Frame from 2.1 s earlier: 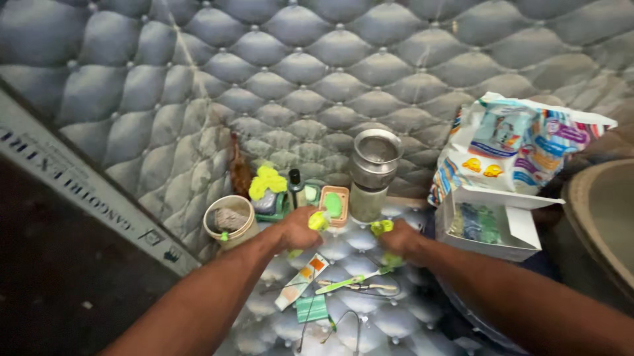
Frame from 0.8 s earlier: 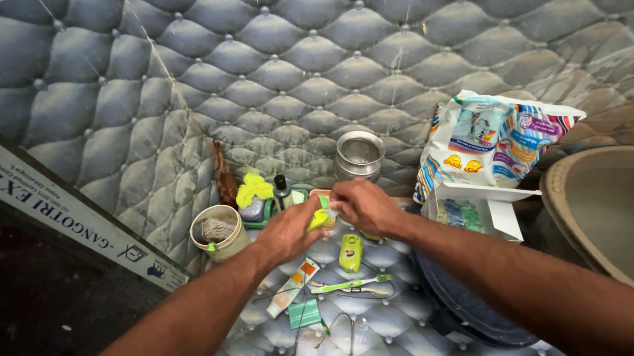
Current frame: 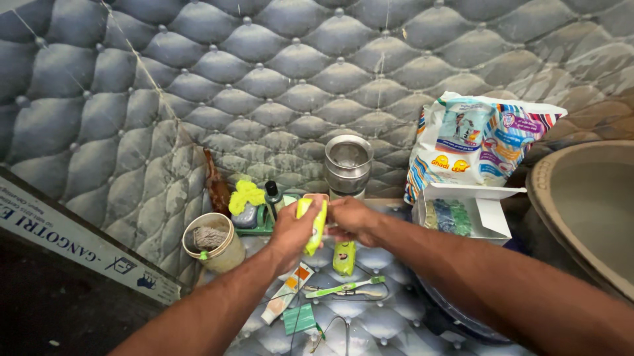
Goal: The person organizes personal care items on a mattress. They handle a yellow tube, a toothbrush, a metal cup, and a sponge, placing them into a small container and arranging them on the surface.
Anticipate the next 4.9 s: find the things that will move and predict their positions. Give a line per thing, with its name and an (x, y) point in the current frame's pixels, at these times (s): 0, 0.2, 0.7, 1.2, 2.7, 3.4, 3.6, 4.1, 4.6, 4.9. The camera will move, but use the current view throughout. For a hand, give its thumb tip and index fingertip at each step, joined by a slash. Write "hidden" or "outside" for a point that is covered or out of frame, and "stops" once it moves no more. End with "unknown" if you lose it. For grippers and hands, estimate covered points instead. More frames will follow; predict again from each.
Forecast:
yellow soap packet with black label: (313, 223) (306, 217) (318, 218) (322, 209) (323, 203) (323, 198) (323, 201) (314, 201) stops
left hand: (320, 197)/(324, 207) (304, 187)/(318, 203) (294, 189)/(288, 208) (323, 221)/(318, 223) (324, 203)/(314, 196) (309, 201)/(304, 192) (303, 198)/(300, 197) (277, 189)/(277, 189) (288, 185)/(295, 199) (290, 193)/(294, 198)
right hand: (321, 210)/(314, 217) (321, 199)/(313, 205) (305, 194)/(297, 214) (320, 187)/(313, 208) (312, 180)/(303, 205) (316, 169)/(307, 196) (316, 173)/(309, 199) (311, 187)/(302, 195) (310, 190)/(300, 195) (311, 194)/(304, 195)

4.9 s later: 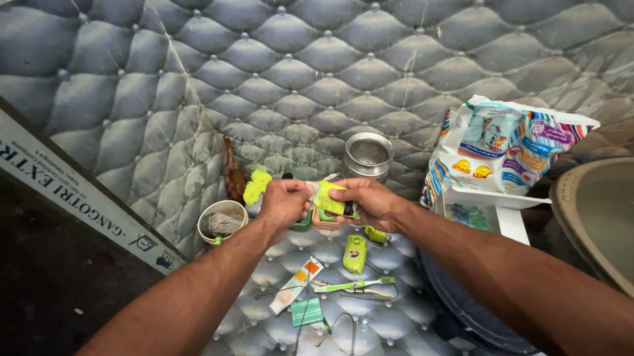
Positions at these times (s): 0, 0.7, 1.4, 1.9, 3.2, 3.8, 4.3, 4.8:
yellow soap packet with black label: (334, 199) (338, 199) (333, 203) (318, 194) (302, 225) (290, 234) (274, 231) (274, 231)
yellow soap packet with face picture: (355, 253) (355, 253) (355, 253) (355, 253) (350, 247) (336, 220) (333, 233) (332, 227)
left hand: (312, 189)/(314, 194) (322, 194)/(320, 189) (329, 194)/(324, 191) (326, 199)/(319, 197) (306, 232)/(303, 218) (294, 245)/(290, 227) (300, 237)/(305, 223) (325, 224)/(327, 218)
right hand: (334, 191)/(325, 192) (335, 192)/(331, 191) (336, 173)/(319, 189) (329, 188)/(331, 180) (357, 271)/(344, 245) (328, 256)/(318, 238) (342, 236)/(331, 230) (320, 303)/(315, 285)

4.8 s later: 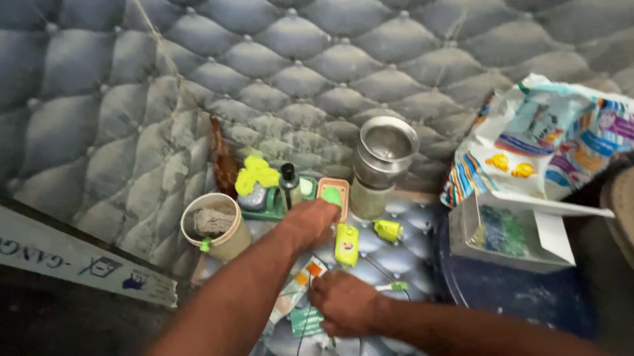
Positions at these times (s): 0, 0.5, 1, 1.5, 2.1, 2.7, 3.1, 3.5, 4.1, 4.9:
small yellow soap packet: (387, 230) (387, 230) (387, 230) (387, 230) (387, 230) (387, 230) (386, 231) (348, 233) (323, 233) (314, 239)
teal ridged soap bar: (306, 321) (308, 318) (313, 316) (320, 259) (322, 235) (339, 231) stops
green and white toothbrush: (389, 287) (389, 287) (389, 287) (389, 287) (389, 287) (389, 287) (389, 287) (389, 287) (362, 281) (376, 242)
black and cream toothbrush: (370, 292) (370, 292) (370, 292) (370, 292) (370, 292) (370, 292) (370, 292) (370, 292) (368, 268) (364, 234)
left hand: (331, 225)/(333, 217) (310, 234)/(308, 224) (295, 208)/(283, 205) (306, 228)/(298, 228) (321, 232)/(319, 236) (319, 233)/(314, 222) (316, 236)/(310, 230) (363, 246)/(349, 218) (330, 244)/(314, 215) (371, 251)/(358, 248)
right hand: (326, 325)/(319, 301) (313, 336)/(311, 300) (323, 321)/(321, 299) (313, 271)/(324, 253) (332, 212)/(333, 231) (348, 259)/(348, 225) (384, 244)/(388, 235) (348, 220)/(343, 225) (380, 294)/(380, 278) (418, 224)/(421, 212)

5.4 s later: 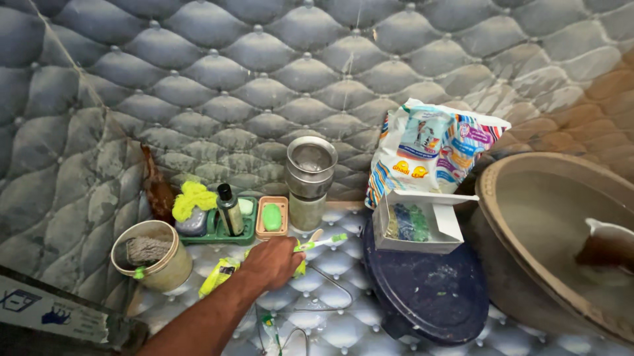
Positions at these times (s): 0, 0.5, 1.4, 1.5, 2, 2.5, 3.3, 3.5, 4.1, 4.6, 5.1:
green and white toothbrush: (306, 246) (309, 244) (307, 233) (306, 236) (312, 235) (302, 235) (300, 243) (290, 240) (302, 239) (293, 241) (287, 239)
white plastic mug: (608, 237) (564, 253) (555, 242) (555, 242) (555, 242) (555, 242) (542, 220) (537, 208) (520, 203) (546, 201) (584, 133)
left hand: (304, 257)/(292, 255) (303, 254)/(296, 250) (309, 252)/(311, 241) (308, 250)/(309, 245) (319, 244)/(315, 252) (308, 240)/(306, 240) (301, 258)/(295, 259) (298, 257)/(281, 255) (304, 266)/(294, 262) (305, 266)/(286, 259) (301, 264)/(278, 252)
right hand: (571, 191)/(566, 193) (543, 222)/(539, 226) (551, 167)/(544, 174) (551, 199)/(545, 207) (468, 177)/(464, 185) (452, 175)/(450, 189) (542, 241)/(547, 234) (551, 234)/(560, 214) (519, 237)/(519, 223) (546, 241)/(551, 232) (605, 163)/(595, 165)

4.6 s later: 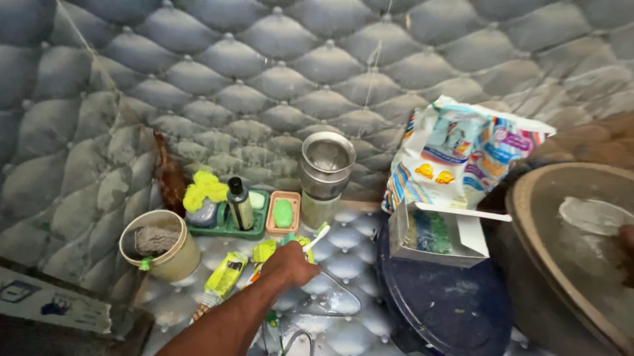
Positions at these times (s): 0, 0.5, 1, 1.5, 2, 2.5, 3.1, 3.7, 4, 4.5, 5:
yellow soap packet with face picture: (306, 249) (306, 249) (306, 249) (306, 249) (299, 262) hidden hidden hidden hidden hidden (254, 320)
green and white toothbrush: (308, 246) (304, 240) (293, 238) (343, 285) (306, 297) (302, 276) (291, 269) (306, 256) (305, 252) (287, 269) (285, 222)
black and cream toothbrush: hidden hidden hidden hidden (250, 279) (243, 268) (220, 284) (254, 288) (269, 289) (291, 292) hidden
white plastic mug: (594, 222) outside (391, 338) (357, 257) (346, 256) (346, 256) (345, 266) stops
left hand: (318, 272)/(299, 261) (315, 270)/(291, 254) (311, 264)/(296, 254) (320, 294)/(325, 283) (289, 297)/(295, 294) (294, 288)/(312, 257) (296, 276)/(290, 265) (311, 257)/(318, 246) (310, 248)/(310, 249) (304, 238)/(306, 244) (277, 206)/(287, 211)
right hand: (587, 265)/(593, 255) outside (422, 235)/(416, 243) (381, 239)/(385, 253) (369, 258)/(360, 267) (360, 269)/(352, 282) (347, 231)/(341, 232) (323, 210)/(315, 213) (335, 219)/(324, 223) (339, 215)/(331, 219) (298, 250)/(301, 259)

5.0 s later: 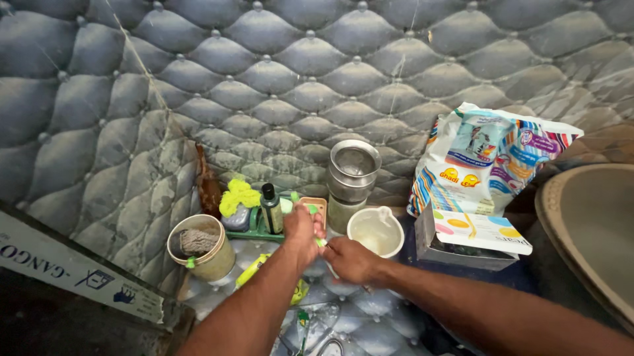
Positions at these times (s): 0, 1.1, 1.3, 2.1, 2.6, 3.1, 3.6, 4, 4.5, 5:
green and white toothbrush: (308, 222) (295, 239) (316, 251) (307, 270) (319, 256) (310, 225) (308, 228) (306, 229) (299, 221) (307, 220)
black and cream toothbrush: hidden (298, 277) (323, 269) (296, 284) (315, 280) (303, 255) (290, 228) (320, 244) (330, 224) (321, 205)
left hand: (301, 208)/(309, 212) (305, 209)/(302, 218) (320, 219)/(325, 219) (318, 212)/(326, 225) (318, 214)/(330, 219) (259, 173)/(283, 194) (224, 161)/(251, 181) (301, 198)/(314, 196) (292, 191)/(299, 185) (301, 200)/(298, 185)
right hand: (321, 249)/(325, 257) (351, 217)/(341, 225) (336, 211)/(331, 214) (367, 228)/(362, 226) (314, 224)/(316, 239) (311, 229)/(314, 239) (369, 219)/(366, 223) (329, 194)/(312, 199) (331, 231)/(336, 236) (324, 214)/(326, 218)

